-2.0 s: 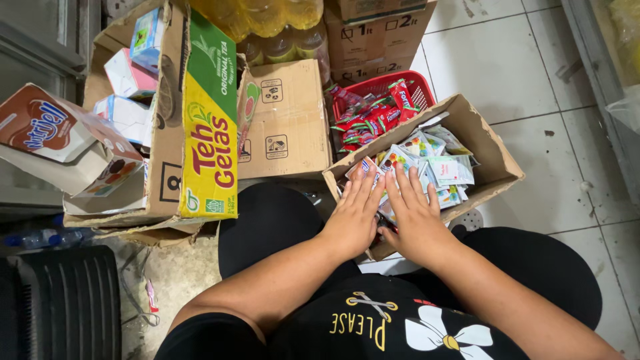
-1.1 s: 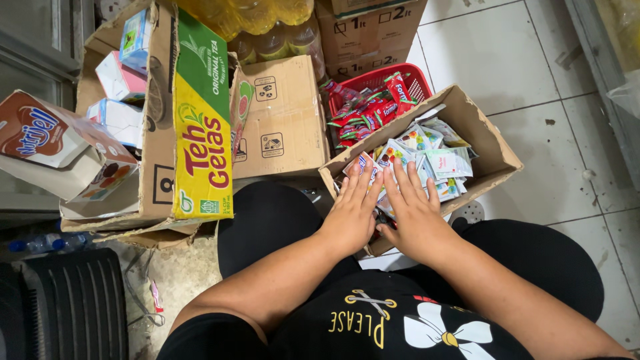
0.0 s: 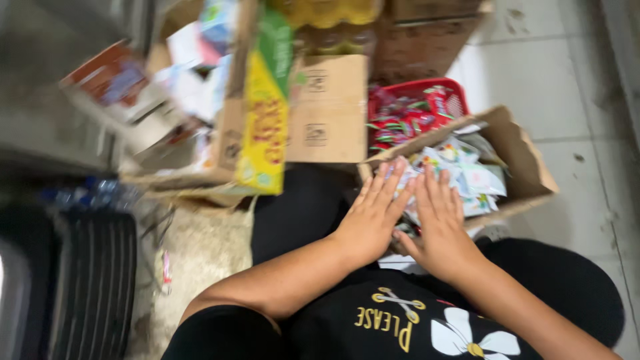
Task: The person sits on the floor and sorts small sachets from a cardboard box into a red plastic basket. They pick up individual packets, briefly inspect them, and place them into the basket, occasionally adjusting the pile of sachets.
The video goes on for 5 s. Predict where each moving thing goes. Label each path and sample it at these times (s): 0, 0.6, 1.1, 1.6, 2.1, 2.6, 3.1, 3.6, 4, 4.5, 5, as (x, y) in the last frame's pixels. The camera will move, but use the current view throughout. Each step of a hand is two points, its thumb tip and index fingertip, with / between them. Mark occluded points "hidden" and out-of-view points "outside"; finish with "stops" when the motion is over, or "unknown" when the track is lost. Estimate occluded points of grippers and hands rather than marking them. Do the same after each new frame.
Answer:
brown Nutrijell display carton: (132, 103) (132, 103) (142, 125) (161, 128) (566, 125) (451, 133) (405, 100) (412, 116) (440, 158) (448, 171) (458, 125)
orange Nutrijell sachet: (446, 163) (446, 163) (446, 163) (446, 163) (446, 163) (446, 163) (414, 164) (419, 167) (523, 102) (485, 122) (499, 105)
left hand: (396, 230)/(411, 180) (224, 218)/(170, 171) (186, 217)/(144, 180) (185, 261)/(151, 226) (467, 275)/(467, 228) (446, 154)/(421, 93) (391, 93)/(389, 81) (398, 106)/(394, 95) (439, 147)/(433, 134) (446, 147)/(446, 140) (399, 111)/(421, 107)
right hand: (397, 236)/(420, 176) (244, 237)/(215, 167) (210, 230)/(172, 173) (240, 241)/(209, 201) (518, 247)/(523, 244) (464, 196)/(462, 189) (423, 189)/(436, 154) (434, 189)/(435, 183) (533, 139)/(533, 121) (486, 144)/(505, 126) (513, 135)/(520, 130)

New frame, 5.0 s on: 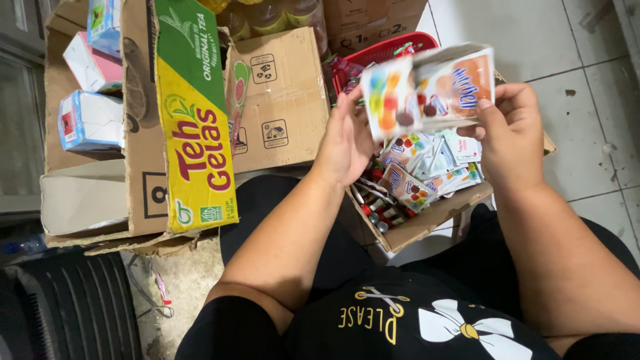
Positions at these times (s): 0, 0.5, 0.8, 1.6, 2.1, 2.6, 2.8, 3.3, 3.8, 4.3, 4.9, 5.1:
brown Nutrijell display carton: (420, 95) (395, 91) (372, 76) (381, 82) (393, 92) (388, 89) (376, 80) (375, 62) (380, 64) (390, 65) (415, 102) (418, 106)
orange Nutrijell sachet: (452, 90) (423, 96) (402, 78) (409, 85) hidden hidden hidden hidden hidden hidden hidden hidden
orange Nutrijell sachet: (408, 188) (408, 188) (408, 188) (504, 81) (457, 79) (411, 90) (399, 78) (383, 43) (381, 37) (388, 41) hidden hidden
orange Nutrijell sachet: (404, 150) (404, 150) (404, 150) (404, 150) (404, 150) (404, 150) (404, 150) (404, 150) (401, 156) (490, 92) (497, 72) (483, 76)
left hand: (345, 98)/(374, 84) (339, 91)/(378, 89) (318, 88)/(357, 72) (335, 92)/(363, 83) (348, 96)/(377, 89) (341, 95)/(374, 87) (328, 92)/(364, 80) (343, 103)/(362, 83) (359, 120)/(354, 76) (375, 131)/(344, 68) (395, 149)/(371, 81) (398, 151)/(378, 82)
right hand: (482, 101)/(490, 94) (457, 116)/(459, 106) (430, 182)/(443, 171) (513, 106)/(561, 42) (481, 92)/(491, 80) (440, 122)/(441, 106) (451, 122)/(456, 102) (415, 156)/(417, 118) (411, 159)/(407, 151) (538, 100)/(528, 96) (466, 111)/(469, 83) (467, 109)/(476, 77)

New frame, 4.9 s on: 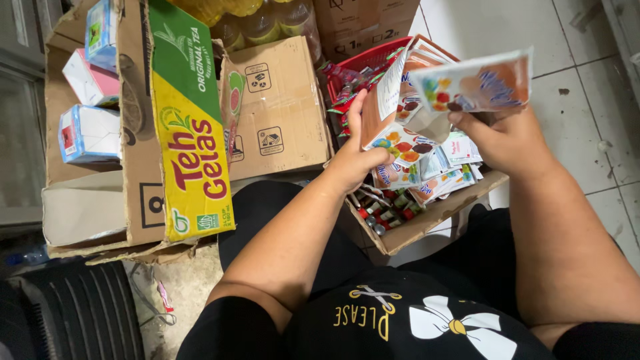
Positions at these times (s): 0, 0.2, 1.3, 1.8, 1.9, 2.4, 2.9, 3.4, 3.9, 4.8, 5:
brown Nutrijell display carton: (405, 110) (408, 114) (377, 76) (418, 104) (422, 118) (423, 113) (392, 88) (390, 78) (424, 116) (388, 81) (385, 80)
orange Nutrijell sachet: (473, 85) (460, 88) (377, 54) (428, 79) hidden hidden hidden hidden hidden hidden hidden
orange Nutrijell sachet: (397, 175) (397, 175) (400, 170) (523, 61) (481, 76) (444, 98) (392, 67) (391, 54) hidden hidden hidden
orange Nutrijell sachet: hidden hidden hidden hidden hidden hidden (370, 175) (475, 86) (476, 57) (396, 58) (392, 57)
left hand: (386, 156)/(363, 90) (390, 157)/(370, 91) (377, 130)/(336, 84) (398, 159)/(373, 93) (402, 166)/(380, 96) (394, 169)/(379, 93) (379, 139)/(350, 80) (381, 136)/(349, 79) (409, 163)/(376, 97) (384, 130)/(344, 79) (383, 129)/(341, 78)
right hand: (453, 119)/(456, 92) (455, 117)/(462, 86) (413, 166)/(406, 157) (514, 93)/(527, 67) (494, 98)/(501, 72) (487, 99)/(491, 95) (388, 189)/(381, 181) (508, 91)/(505, 86) (476, 93)/(484, 88) (389, 194)/(380, 187) (390, 203)/(385, 194)

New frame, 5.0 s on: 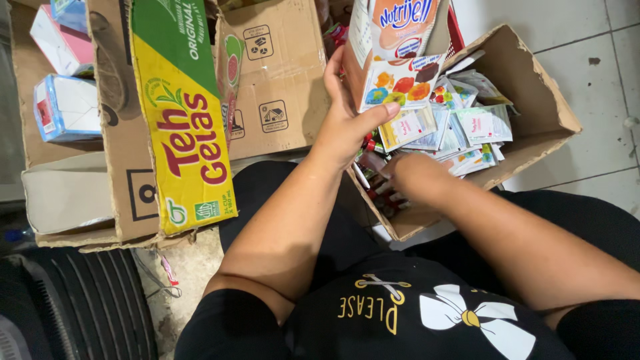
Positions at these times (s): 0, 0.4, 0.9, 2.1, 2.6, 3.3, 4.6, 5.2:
brown Nutrijell display carton: (395, 52) (371, 39) (434, 86) (388, 46) (367, 36) (442, 97) (448, 87) (416, 61)
orange Nutrijell sachet: (404, 25) (375, 10) hidden hidden hidden hidden hidden hidden
orange Nutrijell sachet: (376, 168) (439, 163) (517, 54) (399, 20) (380, 10) hidden hidden hidden
orange Nutrijell sachet: hidden hidden hidden hidden (394, 156) (492, 65) (469, 82) (430, 35)
left hand: (391, 108)/(346, 50) (377, 97)/(326, 48) (416, 143)/(385, 62) (376, 107)/(334, 35) (368, 93)/(317, 35) (426, 152)/(396, 74) (416, 142)/(393, 58) (395, 117)/(358, 47)
right hand: (396, 186)/(391, 177) (464, 160)/(443, 134) (521, 72)/(528, 63) (389, 150)/(379, 143) (422, 158)/(417, 137) (471, 113)/(489, 87) (499, 86)/(509, 73) (455, 182)/(442, 169)

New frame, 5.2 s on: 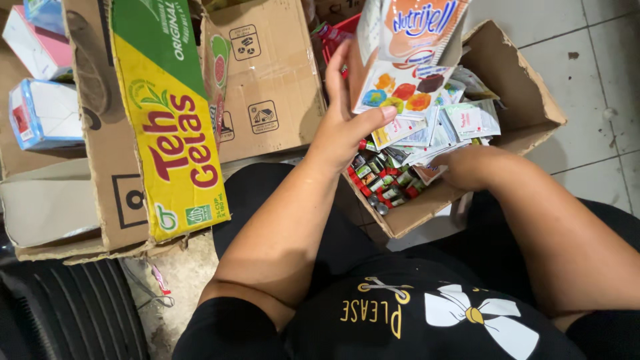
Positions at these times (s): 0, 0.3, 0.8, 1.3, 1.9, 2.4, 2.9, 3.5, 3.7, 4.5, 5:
brown Nutrijell display carton: (408, 58) (410, 61) (397, 52) (422, 99) (438, 114) (408, 77) (394, 71) (430, 138) (423, 122) (418, 95) (406, 94)
orange Nutrijell sachet: (432, 170) (438, 161) (513, 102) (502, 84) (478, 111) (428, 66) (416, 63) hidden hidden hidden hidden
orange Nutrijell sachet: hidden hidden (458, 159) (458, 159) (458, 159) (452, 158) (490, 88) (470, 150) (454, 136) (447, 94) (417, 95)
left hand: (389, 115)/(349, 44) (392, 116)/(354, 45) (373, 101)/(344, 40) (382, 124)/(376, 62) (404, 124)/(399, 67) (359, 86)/(366, 49) (353, 77)/(347, 42) (406, 112)/(407, 108) (395, 101)/(399, 100) (369, 89)/(399, 81) (354, 91)/(384, 81)
right hand: (447, 178)/(434, 165) (450, 165)/(442, 157) (545, 83)/(537, 79) (546, 74)/(579, 47) (469, 119)/(502, 67) (468, 155)/(469, 149) (535, 74)/(553, 56) (460, 116)/(485, 108) (468, 130)/(460, 111) (489, 90)/(508, 67) (484, 88)/(487, 77)

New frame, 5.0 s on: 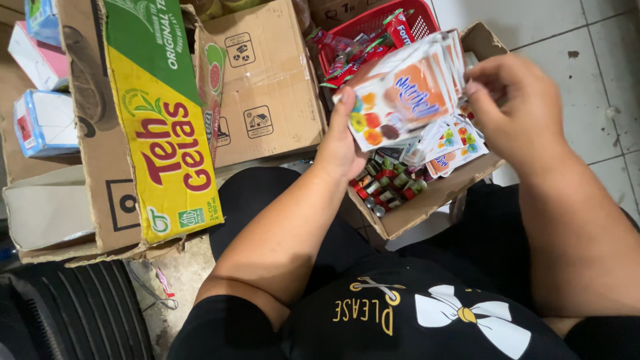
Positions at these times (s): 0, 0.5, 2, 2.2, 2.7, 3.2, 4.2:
brown Nutrijell display carton: (398, 95) (387, 86) (413, 108) (396, 94) (389, 92) (396, 89) (275, 76)
orange Nutrijell sachet: (410, 96) (392, 86) hidden hidden hidden hidden hidden
orange Nutrijell sachet: (456, 150) (446, 155) (441, 114) (423, 92) (395, 99) (419, 109) (281, 102)
left hand: (346, 93)/(377, 83) (317, 84)/(366, 70) (352, 92)/(397, 92) (332, 90)/(374, 80) (325, 98)/(370, 81) (336, 111)/(351, 85) (276, 184)/(294, 160)
right hand: (471, 87)/(475, 76) (464, 149)/(473, 128) (449, 117)/(467, 75) (463, 100)/(501, 51) (438, 119)/(496, 62) (386, 149)/(462, 44) (305, 84)/(313, 13)

